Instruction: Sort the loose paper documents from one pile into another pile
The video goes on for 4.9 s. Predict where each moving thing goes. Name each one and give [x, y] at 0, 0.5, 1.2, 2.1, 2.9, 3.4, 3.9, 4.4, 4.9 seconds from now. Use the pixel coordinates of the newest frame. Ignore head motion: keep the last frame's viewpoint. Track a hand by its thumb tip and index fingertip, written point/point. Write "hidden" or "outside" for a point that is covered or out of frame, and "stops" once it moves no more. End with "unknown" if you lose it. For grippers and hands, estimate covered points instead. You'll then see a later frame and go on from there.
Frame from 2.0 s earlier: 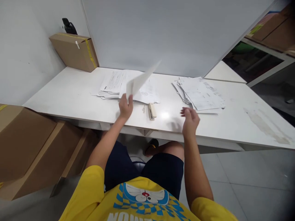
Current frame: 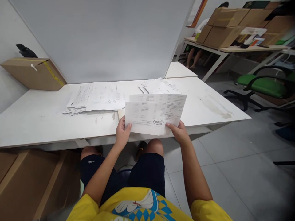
small stamped document set: [154, 115] [154, 110] [150, 115] [141, 133] [155, 128] [164, 95] [160, 94] stops
small stamped document set: [106, 97] [106, 97] [106, 97] [106, 97] [106, 97] [106, 97] [104, 100] [96, 104] [93, 172]
left hand: [131, 123]/[128, 115] [129, 118]/[125, 114] [130, 124]/[126, 116] [119, 133]/[120, 127] [116, 128]/[126, 121] [95, 112]/[96, 102] [95, 112]/[100, 108] [84, 111]/[88, 106] unknown
right hand: [166, 123]/[165, 118] [165, 117]/[164, 114] [161, 121]/[160, 119] [156, 132]/[154, 131] [169, 127]/[170, 125] [169, 103]/[170, 106] [163, 108]/[170, 103] [158, 109]/[161, 105] [110, 166]/[104, 162]

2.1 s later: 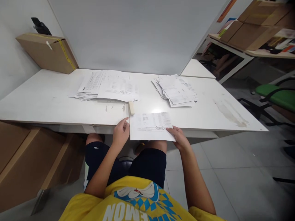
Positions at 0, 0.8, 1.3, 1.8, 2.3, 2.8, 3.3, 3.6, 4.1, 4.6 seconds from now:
small stamped document set: [152, 126] [165, 124] [179, 91] [175, 89] stops
small stamped document set: [118, 86] [118, 86] [118, 86] [115, 88] [108, 91] [102, 156] [100, 158] [112, 135] [117, 118] [103, 111]
left hand: [128, 124]/[130, 118] [125, 118]/[137, 113] [105, 99]/[107, 89] [105, 99]/[110, 96] [96, 96]/[99, 92] unknown
right hand: [165, 127]/[163, 127] [180, 124]/[181, 123] [183, 101]/[182, 104] [176, 105]/[183, 100] [171, 105]/[173, 101] [119, 153]/[112, 148] [133, 154]/[116, 151] [123, 143]/[122, 139] [129, 121]/[128, 125] [117, 121]/[116, 119]

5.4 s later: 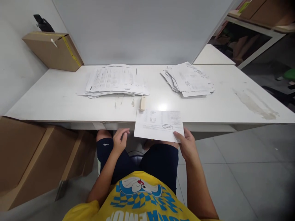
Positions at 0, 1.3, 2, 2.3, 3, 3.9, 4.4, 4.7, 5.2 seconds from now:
small stamped document set: [159, 125] [160, 124] [198, 85] [191, 79] stops
small printed form set: hidden hidden hidden [134, 81] [132, 83] [140, 87] [169, 107] [179, 112] [171, 125]
left hand: [126, 133]/[130, 130] [150, 94]/[148, 86] [121, 91]/[119, 83] [118, 94]/[119, 88] [120, 96]/[125, 91] [122, 96]/[129, 92] [130, 104]/[134, 95] [129, 100]/[132, 95] [142, 103]/[145, 96]
right hand: [174, 130]/[175, 125] [176, 130]/[175, 125] [206, 98]/[209, 94] [184, 97]/[194, 93] [143, 89]/[143, 88] [149, 84]/[148, 86] [183, 108]/[181, 106] [193, 116]/[192, 114] [184, 127]/[182, 124]

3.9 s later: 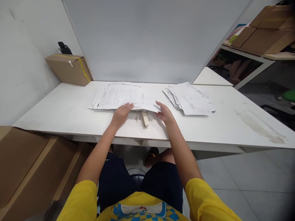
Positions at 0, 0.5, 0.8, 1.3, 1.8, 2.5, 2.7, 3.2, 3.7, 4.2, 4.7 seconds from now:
small printed form set: [145, 103] [173, 124] [184, 130] [176, 144] [170, 141] [170, 141] [171, 141] [170, 141] [167, 139] [168, 135] [168, 134]
left hand: [128, 111]/[135, 107] [135, 119]/[139, 111] [134, 115]/[137, 110] [147, 119]/[149, 112] [147, 120]/[150, 112] [154, 159]/[158, 145] [155, 161]/[158, 145] [147, 154]/[154, 152] [143, 143]/[149, 137] [140, 123]/[151, 120] [138, 124]/[151, 125]
right hand: [154, 102]/[153, 103] [188, 126]/[186, 124] [198, 136]/[197, 132] [191, 147]/[188, 143] [185, 146]/[182, 141] [184, 140]/[181, 136] [186, 137]/[182, 138] [186, 143]/[181, 138] [182, 138]/[177, 135] [183, 136]/[178, 132] [183, 136]/[178, 131]

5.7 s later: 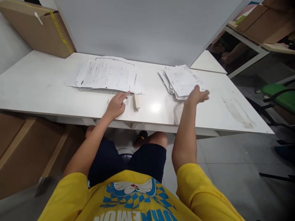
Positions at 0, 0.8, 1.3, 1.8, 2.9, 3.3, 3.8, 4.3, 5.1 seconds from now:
large text document set: [107, 74] [110, 75] [110, 74] [110, 73] [96, 73] [130, 80] [149, 71] [175, 59] [191, 77]
left hand: [122, 102]/[132, 92] [124, 108]/[135, 106] [124, 106]/[134, 105] [124, 107]/[133, 105] [124, 107]/[132, 106] [124, 107]/[133, 106] [123, 106]/[132, 103] [123, 102]/[129, 100] [125, 104]/[132, 101]
right hand: [195, 85]/[197, 82] [134, 84]/[138, 83] [135, 86]/[138, 81] [135, 85]/[138, 76] [126, 83]/[124, 86] [160, 87]/[160, 89] unknown

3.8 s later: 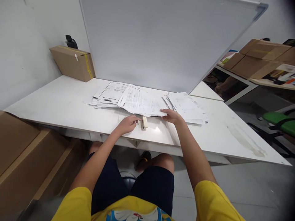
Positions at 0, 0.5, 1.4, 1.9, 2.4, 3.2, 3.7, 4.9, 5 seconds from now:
large text document set: [159, 96] [181, 89] [196, 104] [197, 132] [201, 140] [163, 174] [164, 176] [181, 151] [180, 150]
left hand: [133, 123]/[142, 121] [134, 120]/[139, 118] [135, 121]/[142, 119] [155, 114]/[150, 97] [150, 118]/[147, 107] [129, 165]/[127, 162] [133, 158]/[131, 158] [139, 125]/[150, 122] [140, 126]/[150, 123]

